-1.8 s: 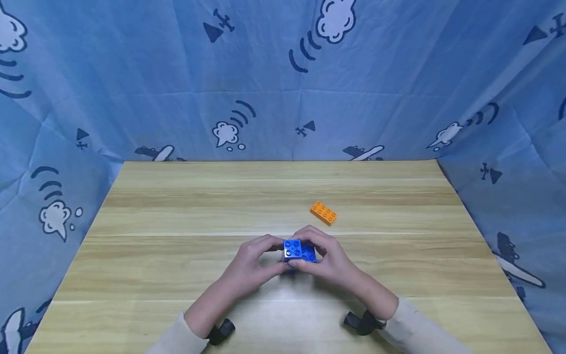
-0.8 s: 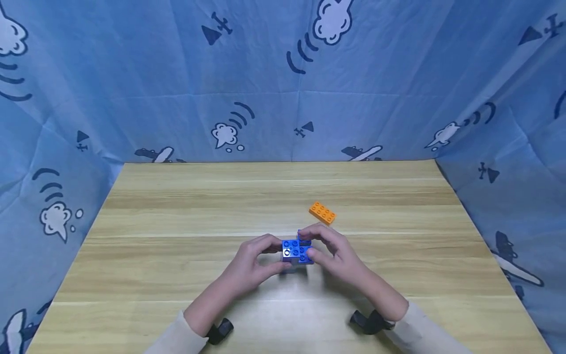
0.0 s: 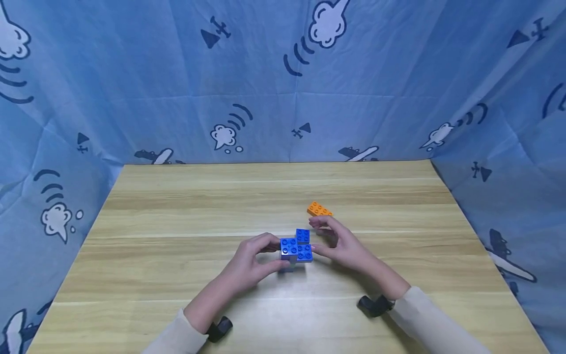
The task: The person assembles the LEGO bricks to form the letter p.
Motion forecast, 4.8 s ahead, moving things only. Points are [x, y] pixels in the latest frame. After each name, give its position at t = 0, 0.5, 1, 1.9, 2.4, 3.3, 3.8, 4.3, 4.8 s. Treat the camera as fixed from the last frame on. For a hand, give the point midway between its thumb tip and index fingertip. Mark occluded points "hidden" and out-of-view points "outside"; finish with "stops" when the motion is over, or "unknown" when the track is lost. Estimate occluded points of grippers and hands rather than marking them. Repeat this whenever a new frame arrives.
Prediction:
blue square LEGO brick: [302, 236] [302, 236] [302, 236] [304, 235] [310, 233] [316, 231] [316, 234] [314, 243] [313, 246]
right hand: [320, 234] [316, 236] [312, 238] [313, 237] [318, 234] [323, 232] [324, 234] [322, 244] [320, 248]

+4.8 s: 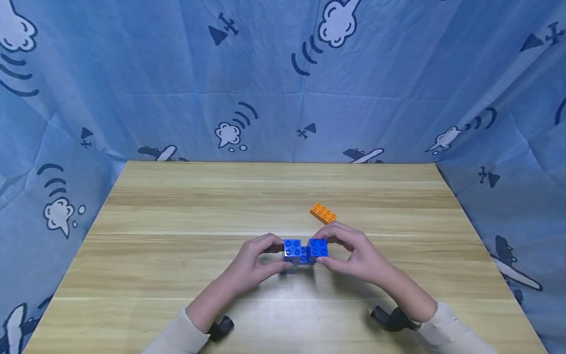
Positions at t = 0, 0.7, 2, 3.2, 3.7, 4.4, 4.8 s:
right hand: [325, 250] [325, 251] [325, 251] [341, 218] [337, 214] stops

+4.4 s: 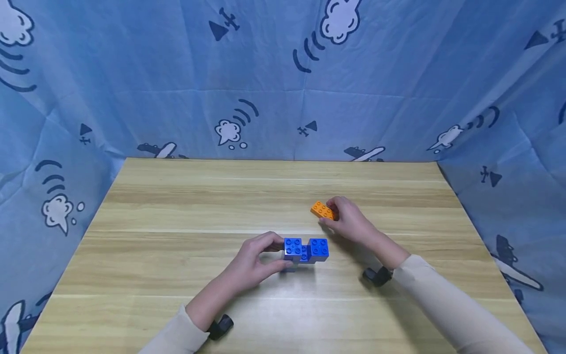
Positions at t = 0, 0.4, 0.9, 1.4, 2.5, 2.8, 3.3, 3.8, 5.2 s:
orange rectangular LEGO brick: [324, 211] [324, 211] [323, 215] [328, 210] [321, 210] [319, 215] [314, 224] [308, 234] [304, 242]
right hand: [333, 213] [334, 214] [333, 216] [337, 211] [331, 212] [328, 218] [323, 227] [317, 236] [312, 246]

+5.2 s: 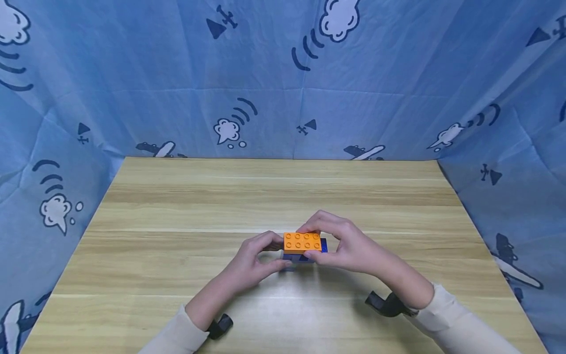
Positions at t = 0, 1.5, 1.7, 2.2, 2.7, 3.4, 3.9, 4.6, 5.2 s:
blue square LEGO brick: [323, 247] [324, 247] [324, 247] [324, 247] [324, 247] [323, 249] [321, 244] [319, 239] [315, 236]
orange rectangular LEGO brick: [302, 242] [303, 243] [303, 243] [303, 244] [303, 244] [302, 244] [301, 233] [302, 224] [301, 222]
left hand: [299, 255] [300, 256] [300, 256] [299, 256] [299, 256] [300, 256] [304, 254] [300, 241] [301, 237]
right hand: [311, 245] [311, 247] [311, 247] [311, 247] [312, 246] [324, 254] [329, 249] [329, 244] [325, 243]

